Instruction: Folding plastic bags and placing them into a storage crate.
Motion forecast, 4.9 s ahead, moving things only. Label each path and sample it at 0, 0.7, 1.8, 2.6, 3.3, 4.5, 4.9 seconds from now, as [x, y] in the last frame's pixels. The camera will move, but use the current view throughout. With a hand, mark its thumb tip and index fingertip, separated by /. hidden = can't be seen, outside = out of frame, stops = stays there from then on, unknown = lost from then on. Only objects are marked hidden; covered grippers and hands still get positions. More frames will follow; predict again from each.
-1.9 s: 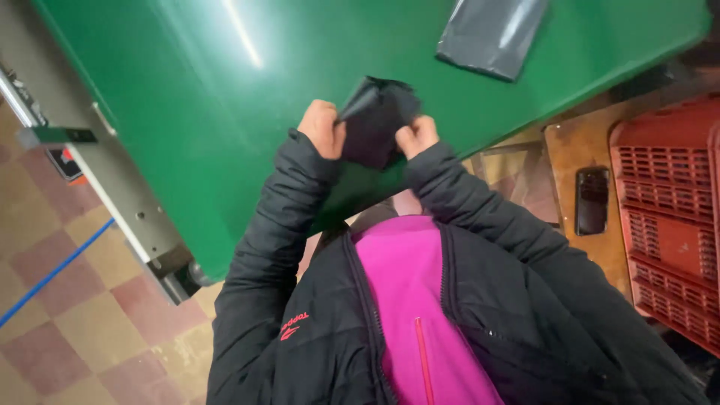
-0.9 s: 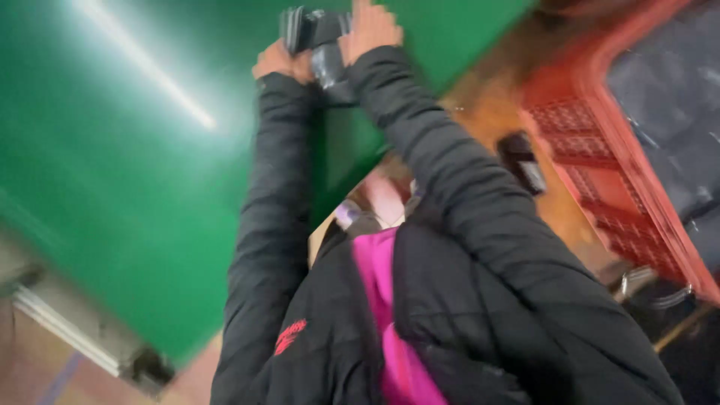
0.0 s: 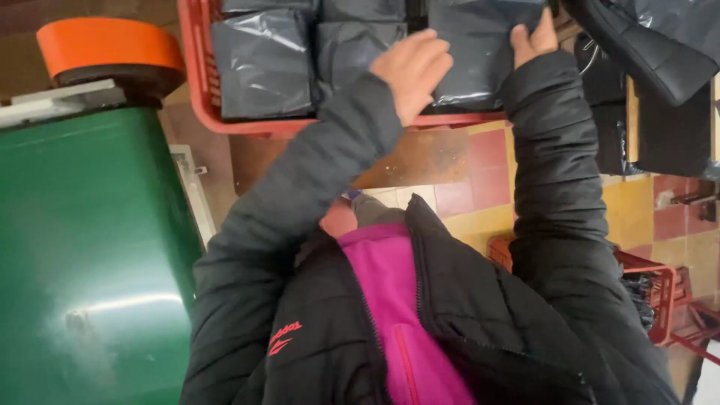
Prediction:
dark gray plastic bag: [478, 51] [468, 57] [351, 277] hidden hidden hidden hidden
dark gray plastic bag: [478, 51] [469, 64] hidden hidden hidden hidden hidden
dark gray plastic bag: hidden hidden [31, 340] [36, 332] [56, 281] [84, 301] [109, 265]
left hand: [425, 98]/[446, 57] [485, 94]/[494, 73] [211, 350]/[174, 356] [79, 387]/[67, 367] [38, 360]/[50, 360] [163, 331]/[138, 342] [139, 293]/[142, 285]
right hand: [518, 29]/outside [505, 60]/[509, 43] [188, 187]/[200, 175] [89, 198]/[61, 204] outside [122, 274]/[103, 281] [181, 261]/[169, 273]

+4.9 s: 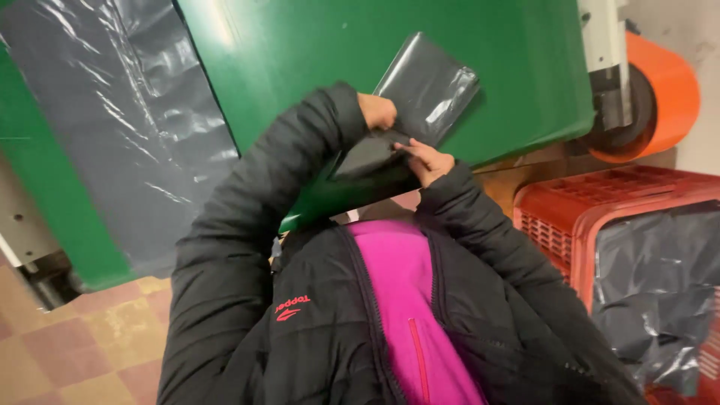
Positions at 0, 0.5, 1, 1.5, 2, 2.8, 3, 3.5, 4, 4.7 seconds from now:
dark gray plastic bag: [414, 104] [424, 89] [417, 89] stops
dark gray plastic bag: [118, 124] [118, 124] [160, 181] [161, 176] [176, 110] [189, 91] [180, 92] [182, 138] [181, 133] [239, 141]
left hand: [385, 133]/[391, 133] [383, 89]/[369, 83] [261, 252]/[233, 224] [149, 273]/[140, 259] [84, 153]/[82, 143] [64, 73]/[33, 57] [114, 98]/[144, 85] [95, 166]/[80, 142] [150, 196]/[148, 189] [173, 153]/[172, 159]
right hand: [408, 162]/[396, 151] [454, 116]/[449, 111] [279, 230]/[246, 224] [246, 227]/[231, 223] [195, 87]/[197, 73] [183, 18]/outside [155, 33]/[143, 21] [225, 152]/[211, 152] [197, 175]/[180, 164] [262, 155]/[277, 153]

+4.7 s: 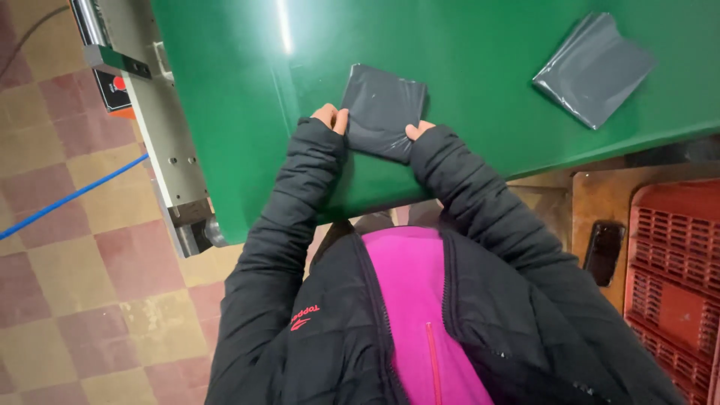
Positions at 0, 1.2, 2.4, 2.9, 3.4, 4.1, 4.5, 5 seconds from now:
dark gray plastic bag: [593, 71] [624, 60] outside outside hidden hidden hidden hidden
dark gray plastic bag: [382, 113] [601, 69] outside outside outside outside outside hidden
dark gray plastic bag: hidden hidden hidden hidden hidden [625, 98] [587, 70] [603, 15]
left hand: [346, 109]/[335, 117] [558, 51]/[540, 51] outside outside outside [546, 164]/[563, 147] [579, 169]/[592, 155] outside
right hand: [408, 126]/[415, 128] [600, 83]/[649, 64] outside outside outside [623, 163]/[612, 157] [687, 133]/[672, 133] outside

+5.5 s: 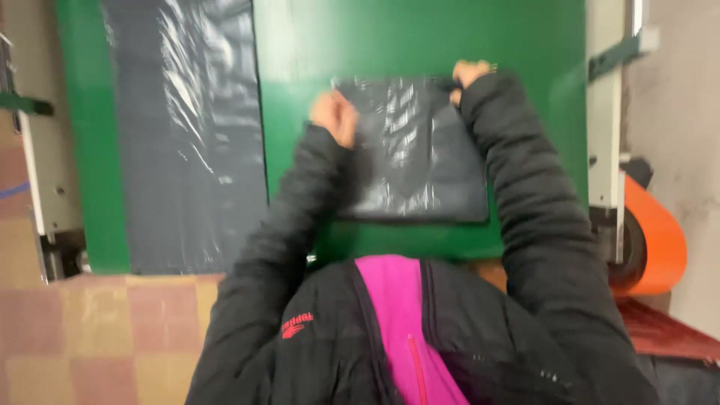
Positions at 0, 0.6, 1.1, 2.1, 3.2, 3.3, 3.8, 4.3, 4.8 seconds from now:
dark gray plastic bag: [414, 150] [403, 180] [404, 187] [446, 197] [444, 183] stops
dark gray plastic bag: [189, 129] [189, 129] [189, 129] [189, 129] [241, 167] [241, 171] [277, 141] [276, 127] [275, 152]
left hand: [356, 112]/[350, 106] [307, 140]/[358, 143] [354, 231]/[348, 205] [418, 180]/[407, 167] [169, 268]/[154, 251] [165, 271]/[155, 260] [157, 130]/[151, 119] [174, 86]/[151, 69] [144, 135]/[191, 125]
right hand: [452, 100]/[459, 76] [457, 207]/[451, 201] [458, 214]/[451, 206] [460, 215]/[457, 209] [241, 259]/[220, 247] [249, 252]/[235, 251] [270, 116]/[274, 107] [262, 70]/[264, 46] [260, 171]/[247, 170]

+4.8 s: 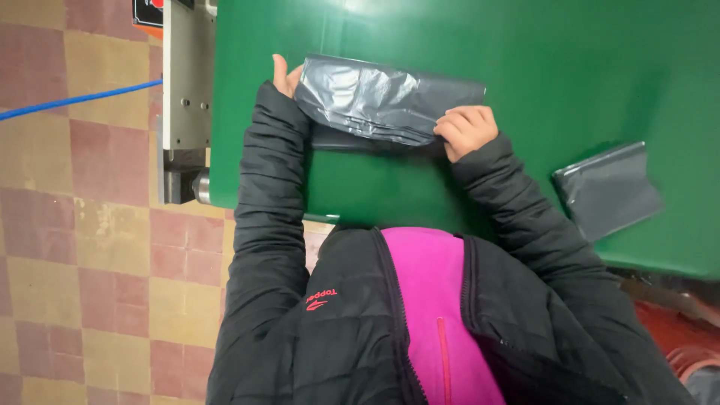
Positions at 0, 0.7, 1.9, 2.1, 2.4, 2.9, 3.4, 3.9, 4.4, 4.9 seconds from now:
dark gray plastic bag: [609, 189] [609, 189] [609, 189] [609, 189] [638, 172] [637, 214] outside [676, 376] hidden hidden
dark gray plastic bag: [388, 104] [413, 128] [508, 160] [576, 169] [598, 169] [625, 206] outside [683, 383] [708, 390] [708, 390]
left hand: [276, 55]/[321, 54] [365, 178]/[363, 173] [484, 143]/[482, 132] [558, 133]/[552, 118] [598, 137]/[586, 124] [626, 180]/[637, 167] outside [652, 385]/[696, 391] [619, 328]/[613, 318] [517, 235]/[546, 209]
right hand: [448, 131]/[440, 128] [374, 187]/[365, 160] [528, 164]/[560, 147] [596, 184]/[635, 182] [626, 187]/[646, 193] [652, 211]/outside outside [663, 395]/outside [644, 333]/[643, 326] [633, 240]/[623, 234]

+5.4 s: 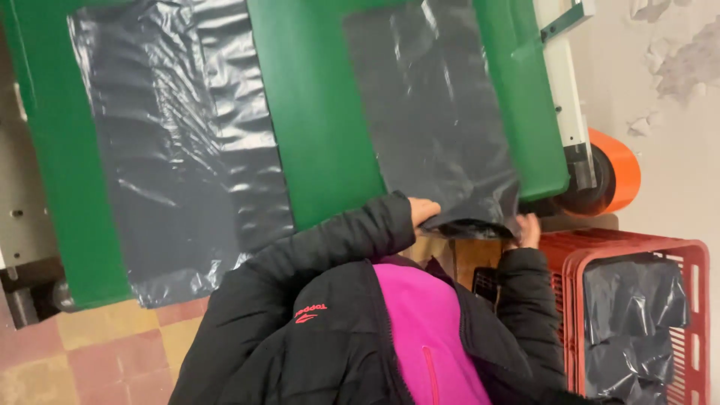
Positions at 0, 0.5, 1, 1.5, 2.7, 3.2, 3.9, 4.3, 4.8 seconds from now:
dark gray plastic bag: [436, 121] [432, 99] [431, 88] [425, 98] [456, 148] [455, 138] [442, 140] stops
dark gray plastic bag: [182, 149] [182, 149] [182, 149] [182, 149] [182, 149] [182, 149] [204, 183] [211, 184] [226, 137]
left hand: [431, 228]/[434, 216] [366, 83]/[362, 82] [352, 72]/[332, 60] [348, 96]/[372, 104] [419, 155]/[412, 161] [424, 133]/[410, 122] [180, 280]/[175, 261] [173, 301]/[175, 288] [125, 117]/[125, 111]
right hand: [524, 211]/[519, 203] [479, 69]/[474, 60] [450, 59]/[459, 30] [449, 80]/[453, 70] [433, 198]/[425, 183] [468, 164]/[461, 159] [283, 255]/[265, 237] [314, 243]/[307, 232] [265, 82]/[269, 63]

